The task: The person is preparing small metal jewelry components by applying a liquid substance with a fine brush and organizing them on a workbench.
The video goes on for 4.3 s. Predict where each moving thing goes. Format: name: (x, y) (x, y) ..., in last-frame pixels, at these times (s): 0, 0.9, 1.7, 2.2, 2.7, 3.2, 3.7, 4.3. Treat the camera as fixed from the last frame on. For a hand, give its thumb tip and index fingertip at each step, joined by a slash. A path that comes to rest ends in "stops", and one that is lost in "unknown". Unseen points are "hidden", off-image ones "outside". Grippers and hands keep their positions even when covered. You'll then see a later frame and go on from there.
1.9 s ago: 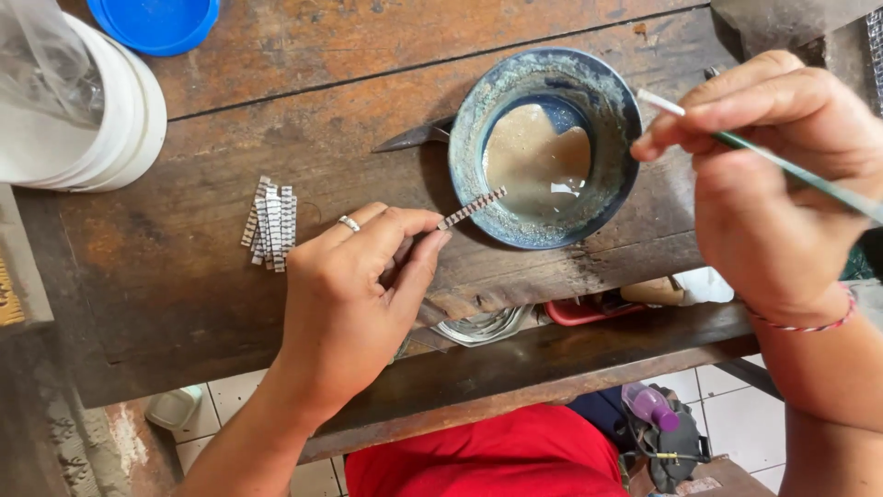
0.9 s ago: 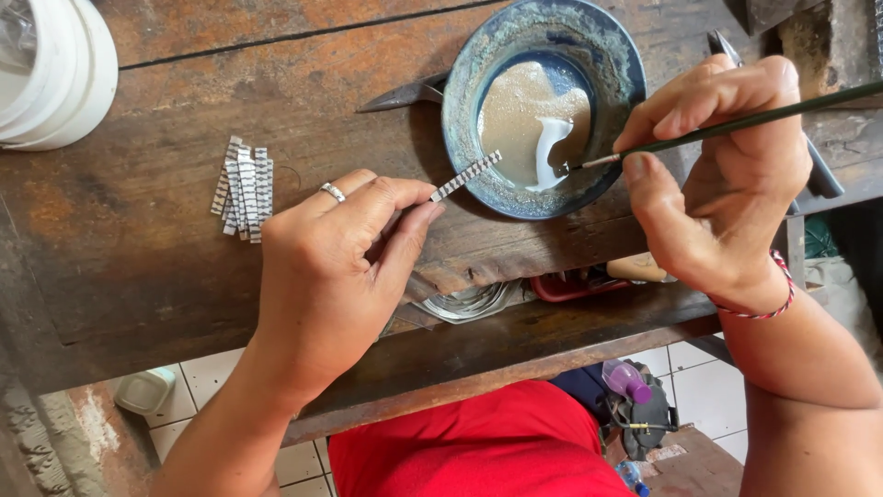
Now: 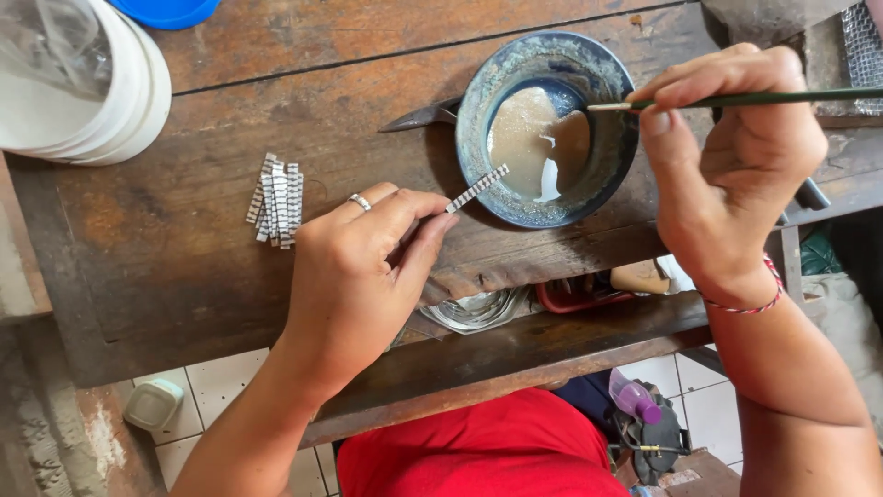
green fine paintbrush: (745, 99) (744, 86) (731, 103) (726, 119) (731, 120) (726, 125) (726, 126) (745, 89)
right hand: (661, 95)/(673, 101) (662, 84)/(686, 85) (637, 88)/(642, 103) (627, 99)/(633, 116) (628, 100)/(633, 119) (622, 103)/(630, 125) (623, 103)/(628, 129) (661, 109)/(692, 100)

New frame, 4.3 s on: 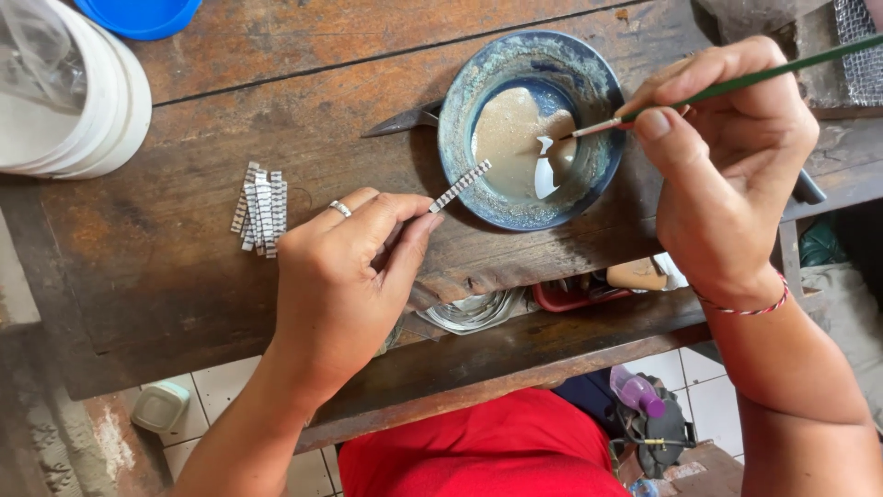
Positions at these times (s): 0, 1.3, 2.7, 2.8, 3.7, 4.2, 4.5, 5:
green fine paintbrush: (731, 86) (722, 90) (710, 160) (711, 174) (718, 126) (734, 91) (725, 165) (701, 224)
right hand: (646, 107)/(678, 98) (627, 102)/(655, 92) (610, 156)/(633, 160) (604, 155)/(620, 168) (609, 115)/(619, 123) (643, 104)/(678, 87) (638, 159)/(658, 158) (580, 184)/(591, 200)

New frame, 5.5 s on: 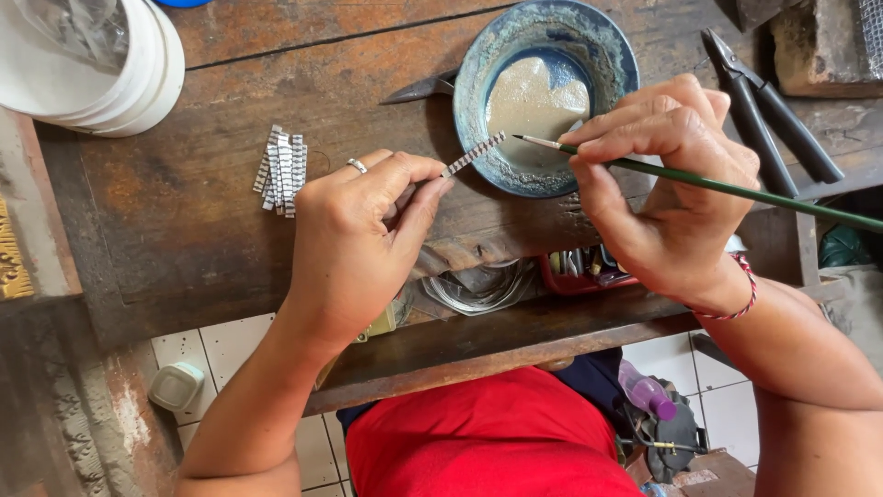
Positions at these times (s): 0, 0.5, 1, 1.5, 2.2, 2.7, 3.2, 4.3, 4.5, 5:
green fine paintbrush: (701, 182) (694, 182) (698, 183) (700, 183) (704, 183) (701, 182) (702, 182) (763, 73) (754, 79) (734, 81)
right hand: (582, 142)/(593, 161) (573, 143)/(580, 159) (576, 142)/(581, 157) (576, 143)/(581, 159) (580, 143)/(579, 160) (577, 147)/(579, 164) (578, 143)/(580, 160) (667, 64)/(739, 36) (642, 65)/(656, 74) (621, 65)/(637, 78)

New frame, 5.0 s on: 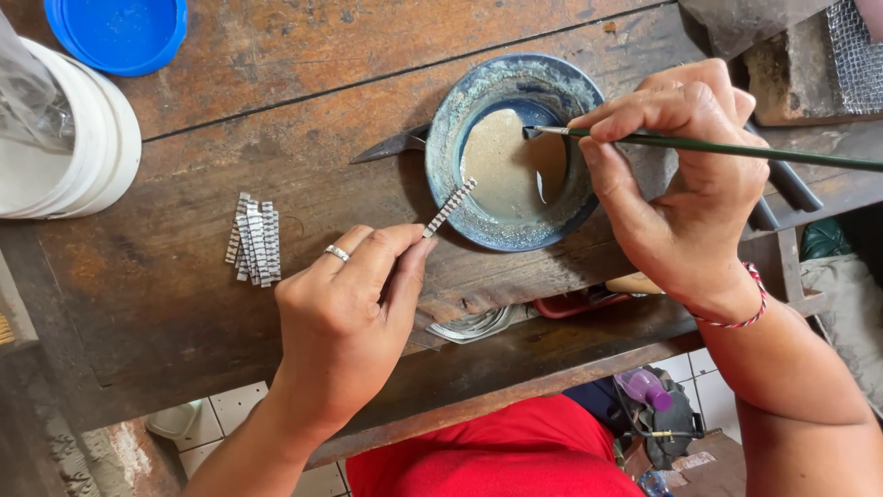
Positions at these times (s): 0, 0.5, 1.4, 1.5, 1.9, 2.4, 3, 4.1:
green fine paintbrush: (706, 146) (709, 142) (714, 149) (711, 148) (710, 146) (679, 253) (641, 281) (639, 279)
right hand: (592, 126)/(609, 140) (600, 134)/(617, 140) (594, 139)/(619, 147) (595, 139)/(617, 144) (595, 142)/(618, 146) (565, 212)/(582, 225) (537, 218)/(548, 236) (533, 217)/(540, 235)

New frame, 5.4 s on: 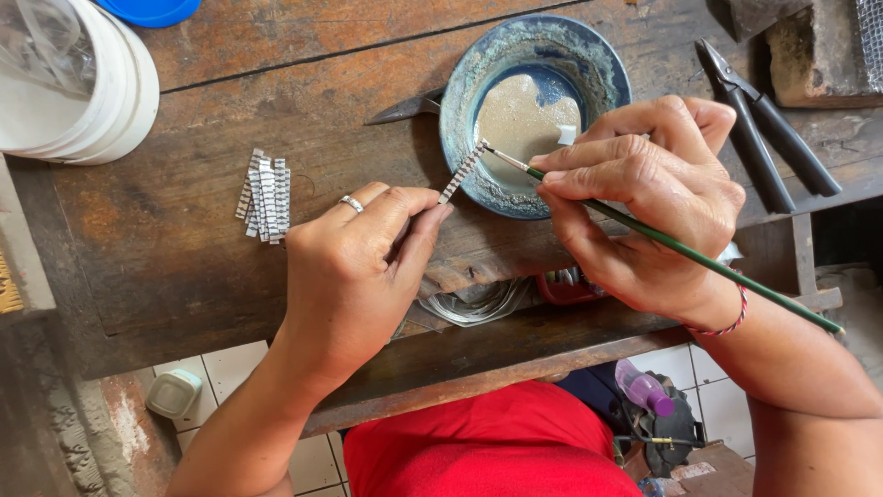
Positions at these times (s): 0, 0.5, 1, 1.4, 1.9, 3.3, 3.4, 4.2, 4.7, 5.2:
green fine paintbrush: (655, 236) (656, 236) (658, 236) (659, 235) (767, 74) (699, 175) (699, 182) (677, 189) stops
right hand: (548, 175)/(553, 190) (545, 173)/(554, 192) (550, 171)/(554, 189) (551, 174)/(553, 190) (672, 67)/(771, 29) (586, 181)/(617, 176) (569, 182)/(597, 185) (557, 185)/(583, 189) stops

